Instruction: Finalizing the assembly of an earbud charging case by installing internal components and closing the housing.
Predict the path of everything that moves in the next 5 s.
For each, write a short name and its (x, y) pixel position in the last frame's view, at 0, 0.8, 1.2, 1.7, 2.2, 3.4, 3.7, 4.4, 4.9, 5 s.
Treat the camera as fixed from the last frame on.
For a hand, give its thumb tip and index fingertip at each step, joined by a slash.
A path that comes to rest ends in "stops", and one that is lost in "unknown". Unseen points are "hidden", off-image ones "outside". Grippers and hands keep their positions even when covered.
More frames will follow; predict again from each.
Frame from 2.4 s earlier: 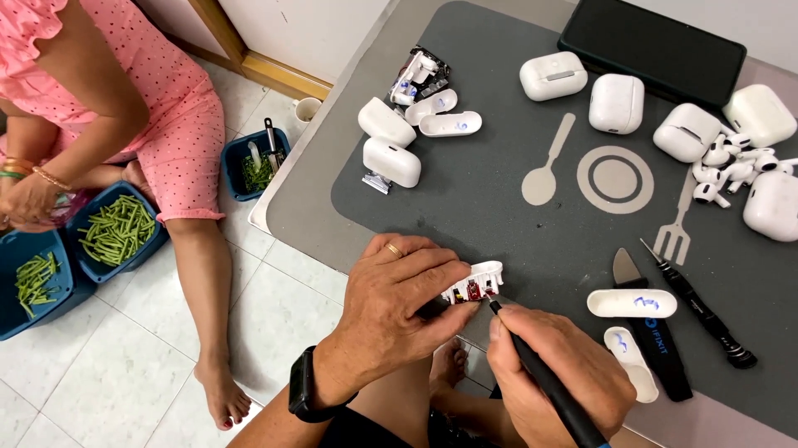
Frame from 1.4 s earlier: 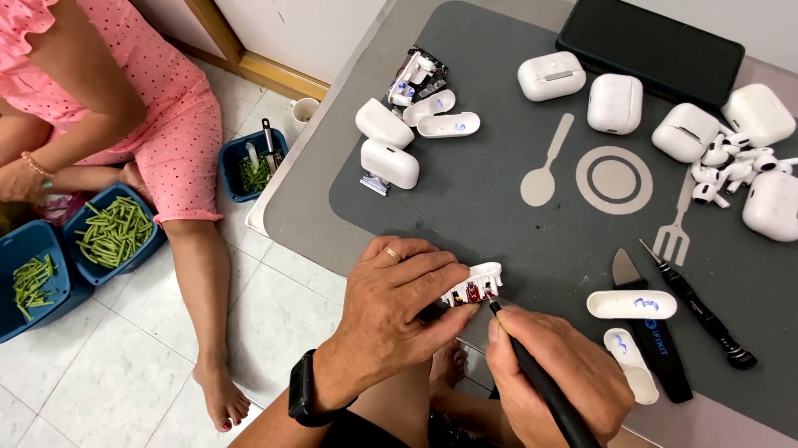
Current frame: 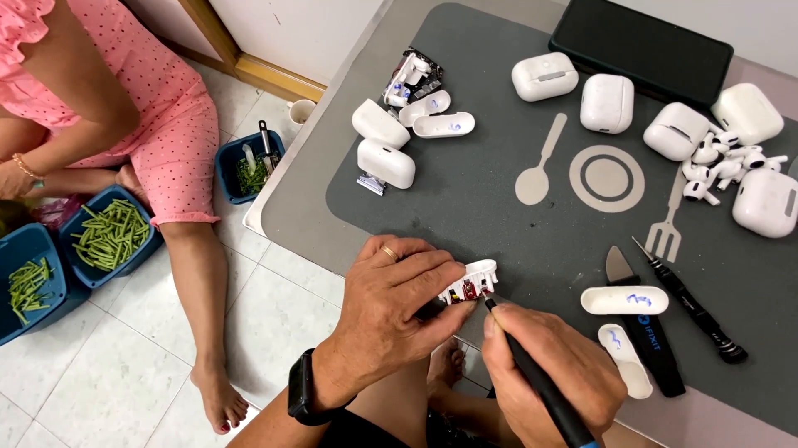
white inner case assembly with circuit board: (469, 283) (471, 282) (471, 283) (469, 282) (470, 283) (470, 282) (470, 282) (464, 291) (529, 447) outside
black screwdriver with blue cap: (539, 377) (536, 377) (535, 378) (536, 376) (534, 377) (537, 377) (535, 376) (592, 371) outside outside
left hand: (473, 292)/(463, 275) (474, 292)/(464, 273) (475, 290)/(464, 274) (474, 291)/(463, 274) (472, 292)/(464, 276) (475, 291)/(464, 275) (474, 292)/(463, 275) (465, 302)/(458, 275) outside outside
right hand: (506, 301)/(497, 319) (507, 301)/(497, 314) (505, 303)/(497, 317) (512, 299)/(500, 320) (509, 303)/(499, 322) (511, 302)/(501, 320) (506, 302)/(499, 321) (551, 305)/(551, 295) (596, 435)/(615, 390) outside/(631, 405)

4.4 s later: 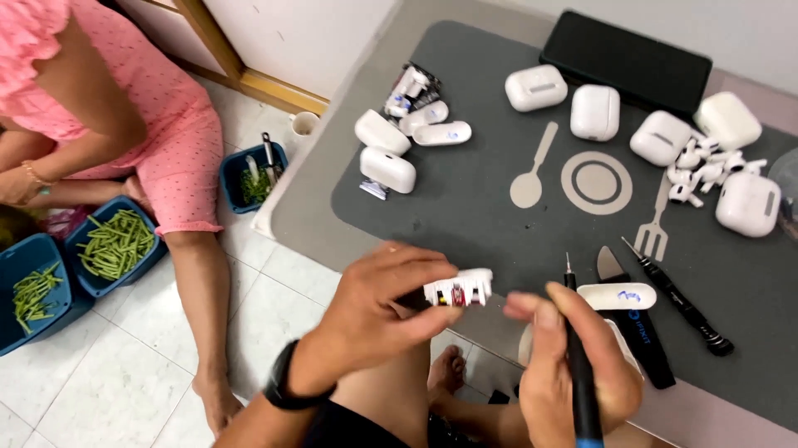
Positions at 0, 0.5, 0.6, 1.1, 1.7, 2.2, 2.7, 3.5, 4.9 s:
white inner case assembly with circuit board: (459, 289) (518, 427) outside outside (557, 447) (539, 441) (526, 401) (509, 364) (496, 400)
black screwdriver with blue cap: (580, 363) outside outside outside outside outside outside (604, 435) outside
left hand: (460, 300)/(453, 274) outside outside outside outside outside/(560, 437) (510, 446)/(528, 380) (496, 354)/(493, 369) (461, 367)/(499, 352)
right hand: (540, 302)/(541, 293) (582, 418)/(600, 378) (593, 438)/(614, 391) outside/(634, 444) outside/(623, 404) outside/(611, 413) (552, 407)/(568, 379) (554, 377)/(528, 342) (495, 422)/(542, 425)

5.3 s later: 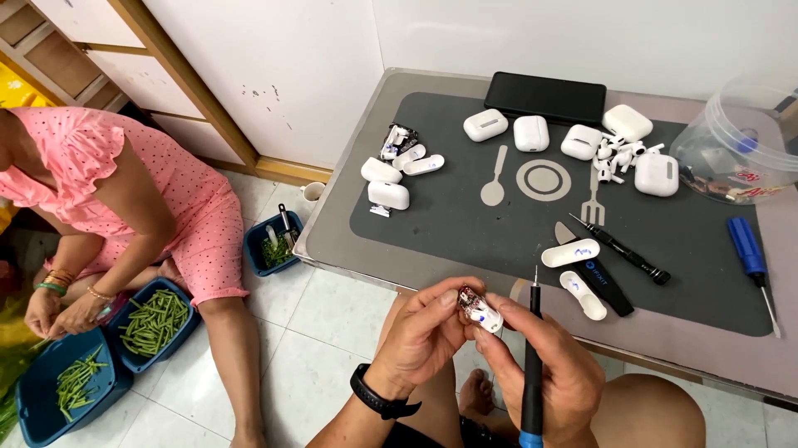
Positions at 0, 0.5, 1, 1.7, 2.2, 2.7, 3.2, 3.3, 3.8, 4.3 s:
white inner case assembly with circuit board: (480, 310) (480, 303) (500, 317) (508, 299) (499, 299) (491, 298) (496, 315) (499, 313) (505, 318) (515, 342)
black screwdriver with blue cap: (534, 363) (552, 345) (540, 336) (550, 342) (562, 353) (559, 359) (566, 340) (567, 339) (565, 370) (575, 378)
left hand: (455, 295)/(482, 287) (479, 323)/(483, 284) (497, 326)/(505, 302) (502, 323)/(506, 286) (481, 315)/(479, 268) (465, 289)/(476, 277) (480, 301)/(475, 290) (478, 298)/(477, 291) (482, 328)/(483, 283) (485, 350)/(483, 306)
right hand: (480, 326)/(502, 307) (494, 325)/(516, 293) (497, 325)/(504, 287) (505, 322)/(507, 296) (516, 322)/(504, 306) (509, 326)/(495, 310) (522, 308)/(498, 310) (517, 308)/(499, 308) (501, 341)/(529, 309) (495, 365)/(543, 318)

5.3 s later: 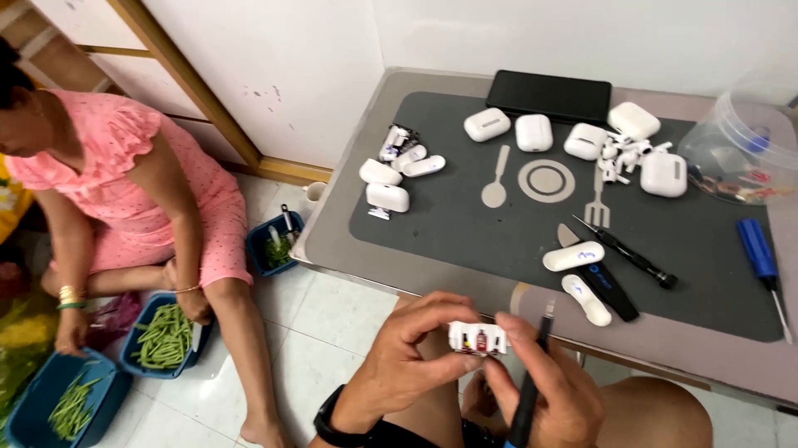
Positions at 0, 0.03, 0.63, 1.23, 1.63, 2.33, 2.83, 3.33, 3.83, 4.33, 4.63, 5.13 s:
white inner case assembly with circuit board: (478, 339) (476, 338) (469, 296) (511, 251) (509, 243) (497, 246) stops
black screwdriver with blue cap: (530, 381) (528, 382) (563, 391) outside (689, 231) (681, 251) stops
white oval lid shell with blue writing: (574, 256) (574, 256) (574, 256) (574, 256) (574, 256) (570, 262) (574, 265) (571, 268) (569, 289) (550, 289) stops
white contoured lid liner with blue writing: (586, 300) (586, 300) (586, 300) (586, 300) (586, 300) (577, 290) (573, 285) (575, 288) (571, 300) (561, 298) (555, 297) (546, 296)
black iFixit pry tool: (600, 276) (600, 276) (600, 276) (600, 276) (600, 276) (597, 269) (612, 271) (596, 255) stops
left hand: (478, 357)/(477, 323) (477, 359)/(476, 324) (471, 310)/(468, 286) (498, 270)/(510, 234) (499, 259)/(501, 240) (586, 303)/(585, 282) (580, 301)/(585, 243) (574, 296)/(570, 266) (566, 304)/(563, 292) (550, 282)/(553, 293) (551, 282)/(558, 281) (545, 309)/(546, 280)
right hand: (489, 345)/(512, 327) (489, 346)/(511, 327) (520, 374)/(527, 393) (768, 310)/(784, 317) (688, 253)/(705, 215) (624, 298)/(623, 280) (631, 297)/(636, 278) (630, 299)/(647, 287) (594, 296)/(591, 268) (577, 278)/(544, 275) (584, 281)/(543, 277) (580, 294)/(553, 277)

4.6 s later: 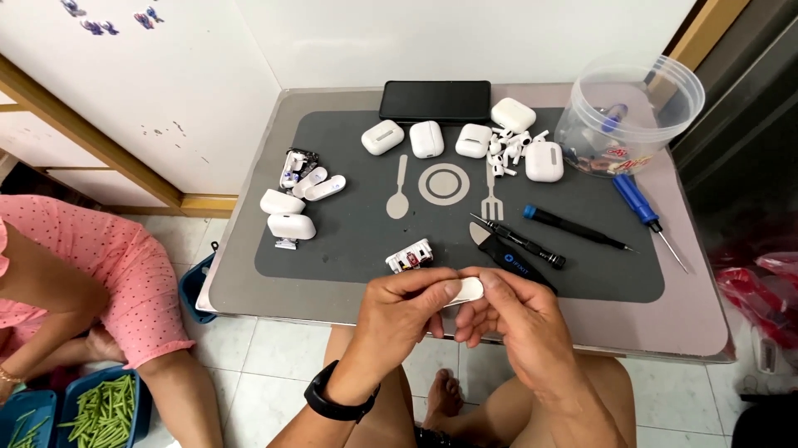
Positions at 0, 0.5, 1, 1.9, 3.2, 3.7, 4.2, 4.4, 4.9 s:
white oval lid shell with blue writing: (461, 291) (460, 293) (457, 293) (476, 294) (501, 273) (472, 256) (466, 266) stops
white contoured lid liner with blue writing: (466, 297) (460, 296) (463, 297) (468, 298) (344, 265) stops
white earbud case housing: (291, 227) (291, 227) (291, 227) (291, 227) (256, 215) (254, 228) (253, 240) stops
small silver metal hinge: (286, 244) (286, 244) (286, 244) (286, 244) (286, 244) (314, 248) (347, 252) (383, 259) (405, 267)
left hand: (456, 284)/(465, 281) (457, 311)/(456, 282) (446, 310)/(445, 276) (445, 310)/(442, 294) (266, 233)/(260, 211) (276, 239)/(277, 252) (320, 247)/(339, 236) (354, 254)/(376, 244) (377, 258)/(401, 257)
right hand: (487, 277)/(454, 279) (487, 290)/(464, 277) (481, 300)/(465, 274) (488, 304)/(484, 274) (500, 277)/(506, 255) (481, 267)/(478, 241) (472, 275)/(470, 252) stops

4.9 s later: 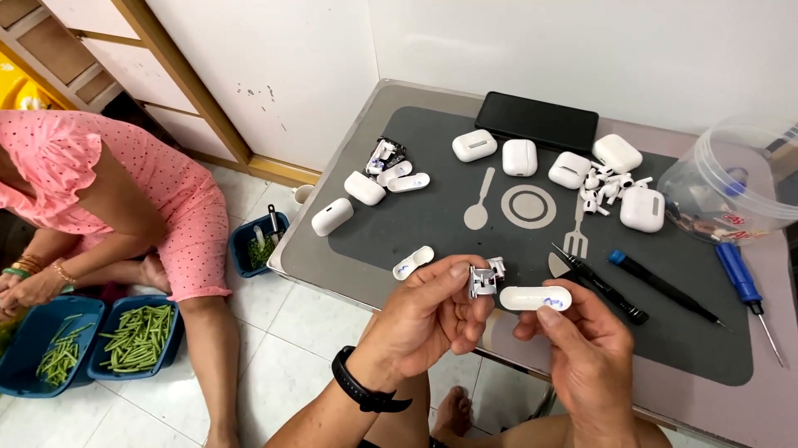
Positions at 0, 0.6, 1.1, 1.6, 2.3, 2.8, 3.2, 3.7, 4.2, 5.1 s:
white oval lid shell with blue writing: (536, 299) (536, 299) (536, 298) (528, 301) (518, 305) (546, 301) (539, 301) (543, 309) (540, 314) (539, 321)
small silver metal hinge: (483, 283) (483, 295) (483, 311) (495, 298) (512, 305) (541, 303) (529, 290) (537, 312) stops
left hand: (462, 268)/(487, 273) (466, 276)/(484, 284) (466, 294)/(489, 307) (487, 292)/(504, 299) (515, 289)/(538, 306) (535, 285)/(554, 283) (536, 301)/(542, 286) (544, 310)/(539, 318) (538, 316)/(534, 318) (527, 315)/(547, 315)
right hand: (546, 309)/(544, 285) (547, 311)/(546, 284) (547, 311)/(546, 285) (543, 314)/(539, 285) (538, 314)/(523, 285) (549, 311)/(533, 284) (547, 315)/(534, 284) (548, 317)/(537, 293) (568, 316)/(540, 291) (567, 323)/(542, 301)

